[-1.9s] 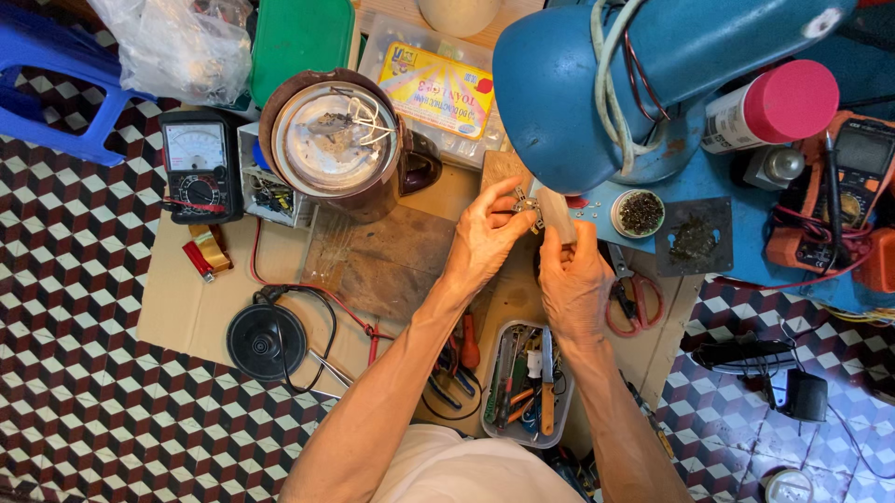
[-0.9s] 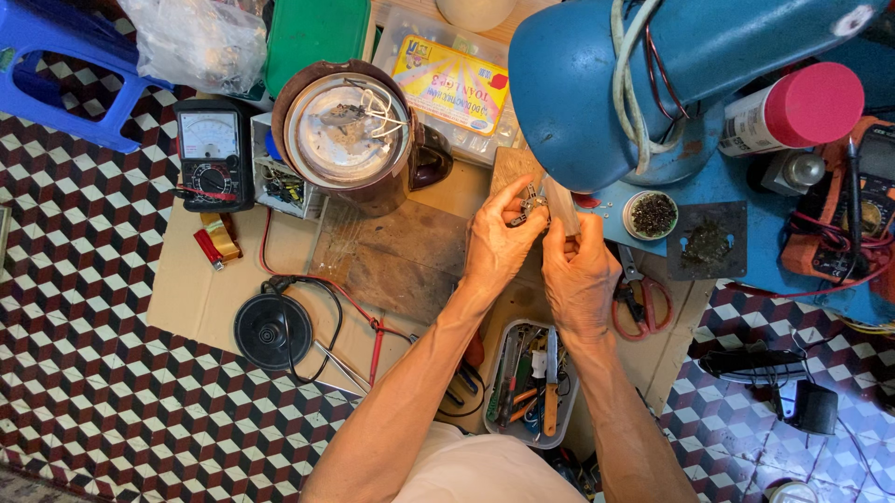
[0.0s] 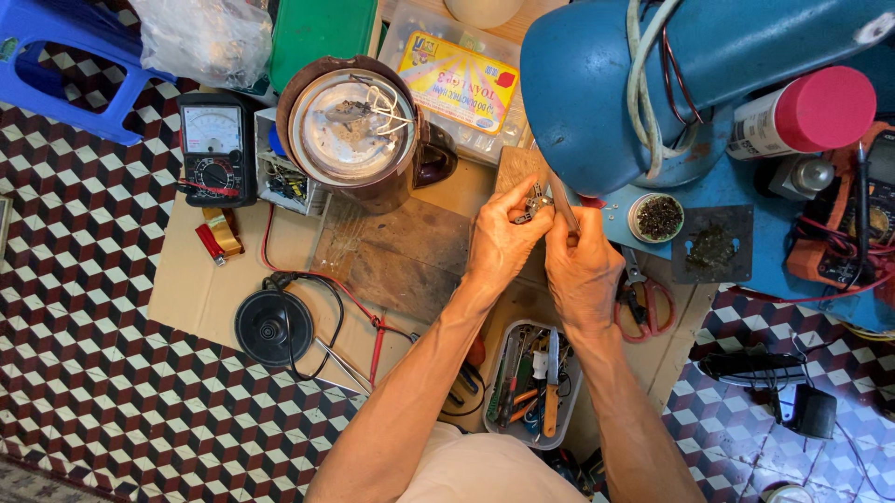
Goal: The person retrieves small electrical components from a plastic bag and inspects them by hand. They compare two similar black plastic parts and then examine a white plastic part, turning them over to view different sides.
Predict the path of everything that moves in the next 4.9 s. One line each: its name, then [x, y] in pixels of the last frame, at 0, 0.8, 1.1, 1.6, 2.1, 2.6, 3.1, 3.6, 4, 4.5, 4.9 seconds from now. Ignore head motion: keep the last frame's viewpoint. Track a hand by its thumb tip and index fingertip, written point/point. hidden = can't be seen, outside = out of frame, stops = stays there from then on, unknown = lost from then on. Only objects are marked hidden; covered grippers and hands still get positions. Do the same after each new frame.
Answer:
black round kettle connector: [533, 204] [526, 209] [527, 210] [526, 208] [529, 210] [528, 210] [533, 210] [545, 256] [441, 389] [457, 480] outside
small pale sandpaper piece: [564, 204] [556, 211] [556, 209] [555, 220] [559, 216] [562, 217] [573, 221] [631, 330] [517, 399] [652, 448] [652, 448]
left hand: [551, 212]/[533, 174] [546, 213]/[531, 175] [548, 212]/[531, 176] [549, 213]/[529, 176] [547, 212]/[530, 174] [545, 210]/[526, 175] [547, 212]/[527, 174] [536, 219]/[515, 183] [437, 270]/[417, 255] [447, 273]/[435, 265] [437, 275]/[429, 256]
right hand: [558, 217]/[568, 219] [558, 222]/[572, 224] [557, 223]/[569, 225] [558, 226]/[568, 233] [559, 222]/[572, 226] [558, 219]/[569, 225] [556, 223]/[565, 223] [577, 275]/[583, 276] [497, 311]/[501, 303] [614, 394]/[629, 369] [636, 433]/[643, 407]

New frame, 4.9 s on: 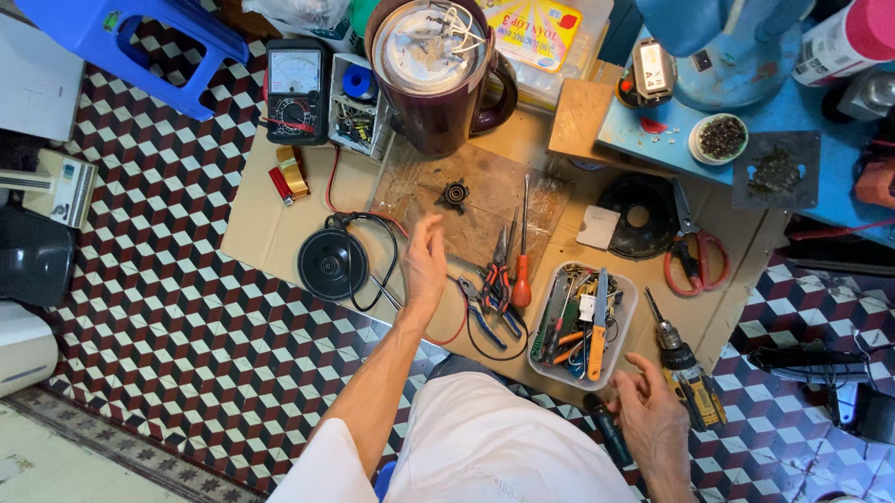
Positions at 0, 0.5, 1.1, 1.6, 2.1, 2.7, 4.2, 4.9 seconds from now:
left hand: [445, 231]/[440, 215] [619, 346]/[642, 334] [661, 435]/[674, 449] [573, 386]/[560, 418] [559, 427]/[575, 414] [639, 435]/[566, 383] outside/[497, 491] outside
right hand: [618, 376]/[627, 359] [632, 460]/[670, 404] outside/[684, 496] [695, 501]/[692, 471] [724, 482]/[712, 441] [781, 495]/[761, 433] [613, 439]/[583, 365] outside

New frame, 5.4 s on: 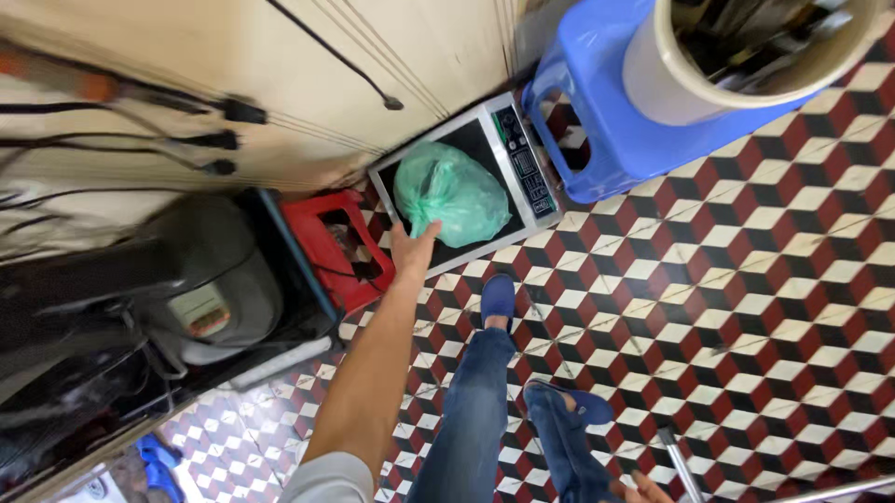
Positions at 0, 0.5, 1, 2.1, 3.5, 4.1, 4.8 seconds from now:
green plastic bag: [452, 194] [462, 202] outside outside outside outside outside
left hand: [437, 224]/[395, 222] [441, 217]/[434, 225] outside outside outside outside outside

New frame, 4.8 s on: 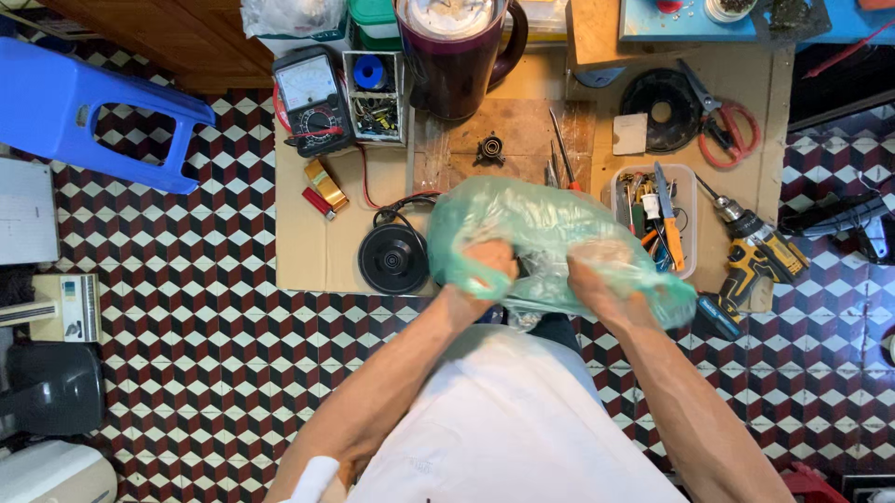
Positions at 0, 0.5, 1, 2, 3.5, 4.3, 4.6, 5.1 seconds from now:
green plastic bag: [545, 240] [535, 255] [541, 262] [530, 280] [524, 268] [537, 242] [543, 246] [535, 252]
black plastic bag: [529, 263] [493, 245] [513, 255] [510, 288] [578, 191] [577, 212] [546, 208] [574, 231]
left hand: [518, 266]/[510, 242] [479, 229]/[472, 223] [501, 253]/[506, 246] [471, 260]/[468, 247] [459, 288]/[461, 289] [440, 286]/[439, 275] [471, 298]/[474, 284] [481, 260]/[472, 223]
right hand: [560, 254]/[558, 230] [509, 266]/[506, 247] [542, 262]/[540, 252] [578, 261]/[579, 252] [602, 229]/[597, 204] [607, 218]/[614, 196] [562, 228]/[587, 179] [539, 239]/[544, 223]

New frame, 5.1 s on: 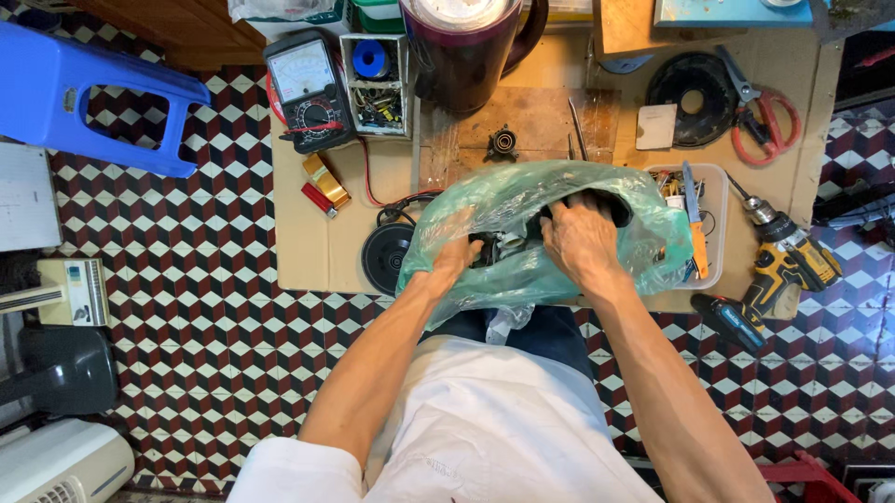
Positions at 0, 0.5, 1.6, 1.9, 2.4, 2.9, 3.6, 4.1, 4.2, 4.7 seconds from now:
black plastic bag: [580, 212] [556, 189] stops
black round kettle connector: hidden [495, 248] [513, 253] [512, 249] [516, 247] [520, 247] [524, 250] [527, 252] [525, 251] [520, 245]
left hand: [484, 241]/[474, 201] [494, 274]/[482, 232] [498, 276]/[498, 227] [492, 252]/[501, 230] [489, 248]/[500, 229] [496, 252]/[504, 228] [502, 257]/[510, 228] [504, 264]/[512, 232] [502, 261]/[511, 231] [516, 270]/[497, 213]
right hand: [543, 220]/[550, 202] [508, 256]/[507, 233] [513, 277]/[525, 242] [517, 278]/[529, 241] [529, 274]/[538, 235] [542, 271]/[547, 233] [532, 276]/[539, 238] [531, 277]/[542, 235] [531, 277]/[542, 236] [558, 259]/[549, 233]

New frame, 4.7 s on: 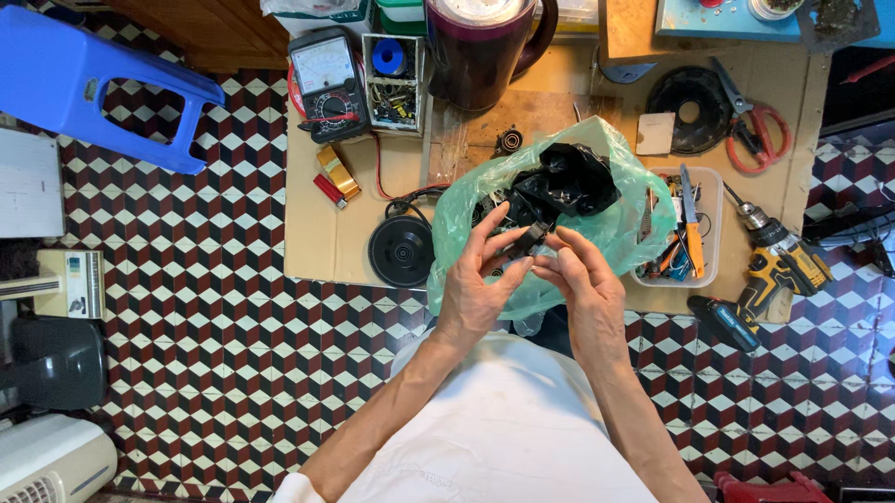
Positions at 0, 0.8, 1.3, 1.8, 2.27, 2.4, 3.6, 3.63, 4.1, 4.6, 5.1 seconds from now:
black round kettle connector: [509, 141] [509, 141] [509, 141] [509, 141] [509, 141] [509, 141] [502, 81] [506, 72] outside outside outside
green plastic bag: [545, 219] [545, 219] [545, 219] [545, 219] [558, 239] [542, 214] [493, 47] stops
black round kettle connector: [529, 240] [534, 243] [532, 239] [606, 200] [568, 166] [565, 172] [559, 123] [562, 111] [567, 9] [568, 16] [571, 20]
left hand: [525, 264]/[507, 209] [536, 268]/[525, 222] [536, 261]/[521, 223] [504, 196]/[455, 158] [558, 272]/[578, 257] [535, 249]/[543, 240] [513, 105]/[497, 85] [515, 97]/[500, 75] [531, 27]/outside [532, 25]/outside [508, 12]/outside
right hand: [566, 254]/[557, 229] [561, 248]/[544, 227] [561, 240]/[534, 226] [628, 202]/[612, 187] [583, 161]/[578, 153] [574, 161]/[574, 155] [576, 115]/[560, 115] [579, 104]/[563, 104] outside [596, 5]/[575, 1] outside/[575, 2]

